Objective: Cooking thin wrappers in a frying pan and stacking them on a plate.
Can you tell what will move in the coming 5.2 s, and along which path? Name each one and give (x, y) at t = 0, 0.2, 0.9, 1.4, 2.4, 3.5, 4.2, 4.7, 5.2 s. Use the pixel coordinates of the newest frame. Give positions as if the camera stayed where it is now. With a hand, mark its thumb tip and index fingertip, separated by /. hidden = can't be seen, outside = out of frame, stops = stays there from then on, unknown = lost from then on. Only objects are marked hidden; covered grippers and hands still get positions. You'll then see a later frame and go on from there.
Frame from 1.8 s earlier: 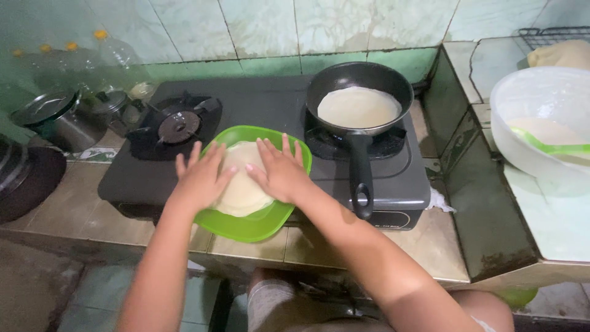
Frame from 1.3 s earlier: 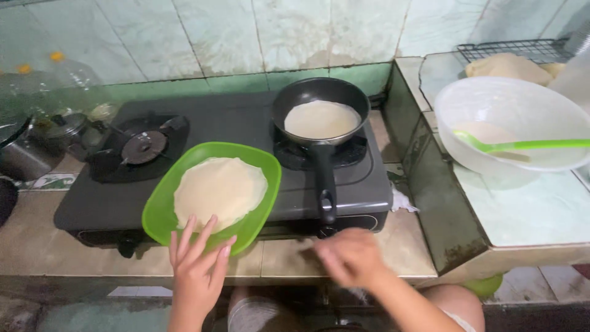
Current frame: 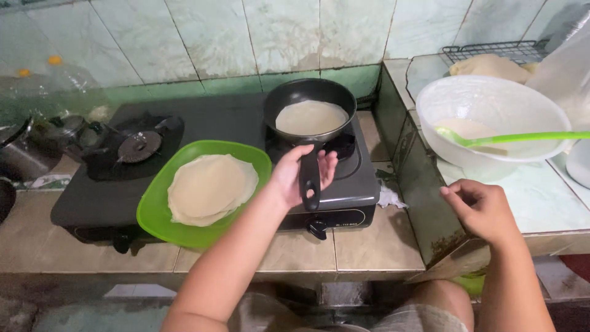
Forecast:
black frying pan: (310, 112) (312, 110) (112, 114) (186, 172) (188, 179) (131, 139) (157, 159) (158, 122) (267, 67)
thin cooked wrapper: (312, 118) (313, 115) (116, 122) hidden hidden (145, 148) (209, 197) (211, 191) (211, 191)
left hand: (311, 146)/(322, 152) (315, 140)/(320, 150) (151, 230)/(140, 242) (145, 263)/(122, 265) (144, 265)/(123, 263) (128, 243)/(113, 254) (113, 260)/(91, 269) (144, 232)/(124, 244) (318, 132)/(323, 150)
right hand: (450, 192)/(453, 194) (446, 191)/(448, 198) (443, 192)/(440, 195) (444, 187)/(442, 195) (453, 187)/(449, 195) (452, 187)/(447, 194) (455, 185)/(454, 195) (452, 194)/(450, 198) (335, 208)/(321, 229)

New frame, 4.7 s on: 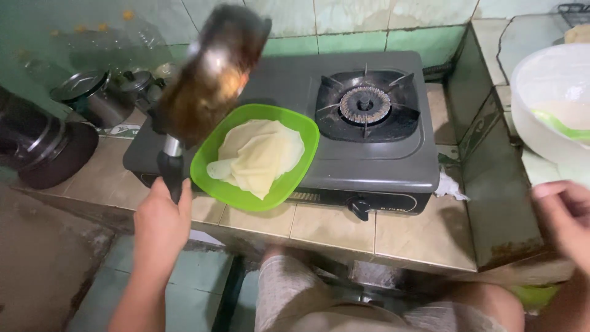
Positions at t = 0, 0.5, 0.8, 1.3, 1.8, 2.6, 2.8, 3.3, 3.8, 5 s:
black frying pan: (214, 76) (333, 21) (380, 59) (377, 66) (371, 69) stops
green plastic ladle: (564, 128) (564, 128) (564, 128) (564, 128) (564, 128) (564, 128) (564, 128) (564, 128) outside outside
white plastic batter bowl: (560, 103) (560, 103) (560, 103) (560, 103) (560, 103) (560, 103) (560, 103) (560, 103) (560, 103) outside
left hand: (193, 182)/(175, 190) (381, 101)/(383, 124) (413, 102)/(418, 117) (403, 133)/(399, 141) (244, 166)/(229, 155) (205, 183)/(175, 166) (206, 208)/(214, 206) (355, 213)/(371, 221) (562, 178)/(518, 114) outside/(559, 140)
right hand: (534, 196)/(530, 201) (387, 190)/(366, 209) (425, 156)/(413, 169) (435, 155)/(422, 172) (431, 138)/(439, 129) (257, 131)/(251, 129) (263, 92)/(265, 87) outside outside outside

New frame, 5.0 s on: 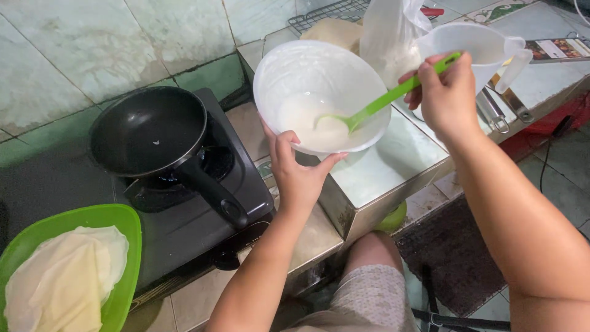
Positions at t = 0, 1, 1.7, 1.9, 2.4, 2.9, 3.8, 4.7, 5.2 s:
black frying pan: (149, 133) (149, 133) (139, 133) (144, 138) (166, 145) (188, 150) (199, 151) (176, 156) (146, 148)
green plastic ladle: (383, 101) (390, 82) (384, 71) (383, 67) (379, 62) (374, 63) (359, 50) (192, 100) (162, 101)
left hand: (344, 155)/(298, 139) (311, 194)/(292, 169) (187, 164)/(197, 178) (181, 192)/(185, 203) (163, 234)/(169, 244) (183, 235)/(189, 246) (195, 234)/(202, 245) (175, 253)/(180, 263) (155, 252)/(153, 265)
right hand: (423, 61)/(432, 59) (444, 42)/(450, 38) (441, 38)/(449, 28) (441, 34)/(445, 27) (442, 27)/(449, 18) (435, 29)/(442, 19) (424, 13)/(428, 3) (207, 62)/(213, 52) (187, 58)/(203, 56)

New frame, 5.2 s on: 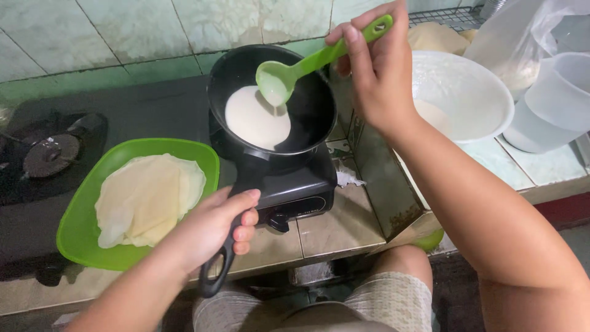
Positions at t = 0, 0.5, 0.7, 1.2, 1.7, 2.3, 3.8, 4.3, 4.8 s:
black frying pan: (272, 101) (281, 98) (288, 99) (288, 100) (287, 103) (273, 59) (262, 84) (260, 83) (249, 45)
green plastic ladle: (315, 62) (341, 77) (340, 80) (331, 67) (322, 59) (349, 26) (310, 51) (309, 40) (311, 21)
left hand: (255, 193)/(248, 204) (259, 171)/(257, 186) (266, 162)/(268, 175) (279, 164)/(284, 176) (278, 178)/(284, 185) (285, 188)/(282, 191) (256, 144)/(262, 155) (259, 165)/(267, 169) (269, 168)/(270, 170)
right hand: (351, 29)/(364, 30) (368, 56)/(380, 50) (365, 73)/(375, 62) (350, 71)/(360, 58) (335, 67)/(343, 54) (405, 5)/(423, 1) (327, 49)/(338, 44) (332, 41)/(342, 36) (344, 23)/(357, 21)

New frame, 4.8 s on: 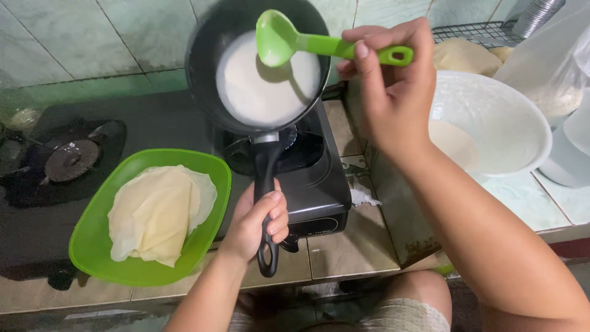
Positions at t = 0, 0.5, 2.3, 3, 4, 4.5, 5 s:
black frying pan: (259, 65) (271, 64) (250, 108) stops
thin cooked wrapper: (158, 219) (158, 219) (158, 219) (158, 229) (158, 233) (195, 236) (211, 239)
green plastic ladle: (323, 45) (343, 43) hidden hidden hidden hidden hidden
left hand: (275, 194)/(276, 195) (275, 193)/(268, 195) (115, 266)/(87, 254) (114, 251)/(106, 246) (116, 258)/(107, 252) (167, 283)/(157, 262) (171, 303)/(160, 292)
right hand: (360, 48)/(374, 46) (388, 34)/(405, 35) unknown

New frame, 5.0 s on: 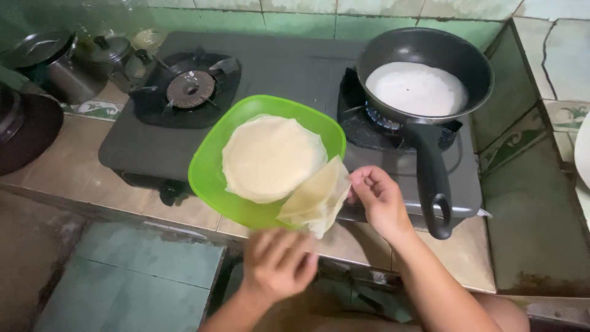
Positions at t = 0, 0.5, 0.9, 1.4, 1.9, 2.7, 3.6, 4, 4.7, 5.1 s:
thin cooked wrapper: (317, 196) (327, 200) (308, 205) (273, 163) (265, 148) (274, 150) (275, 149) (272, 149) (267, 146) (267, 145)
left hand: (310, 247)/(307, 234) (325, 190)/(321, 184) (324, 177)/(343, 163) (256, 153)/(259, 142) (233, 129)/(236, 116) (268, 128)/(278, 112) (256, 134)/(273, 114) (266, 138)/(277, 122) (266, 123)/(272, 117) (266, 115)/(270, 107)
right hand: (355, 178)/(350, 181) (351, 181)/(348, 180) (331, 183)/(337, 169) (277, 141)/(279, 117) (277, 115)/(278, 107) (296, 127)/(293, 124) (288, 134)/(286, 130) (291, 137)/(285, 130) (284, 155)/(291, 140) (294, 152)/(295, 150)

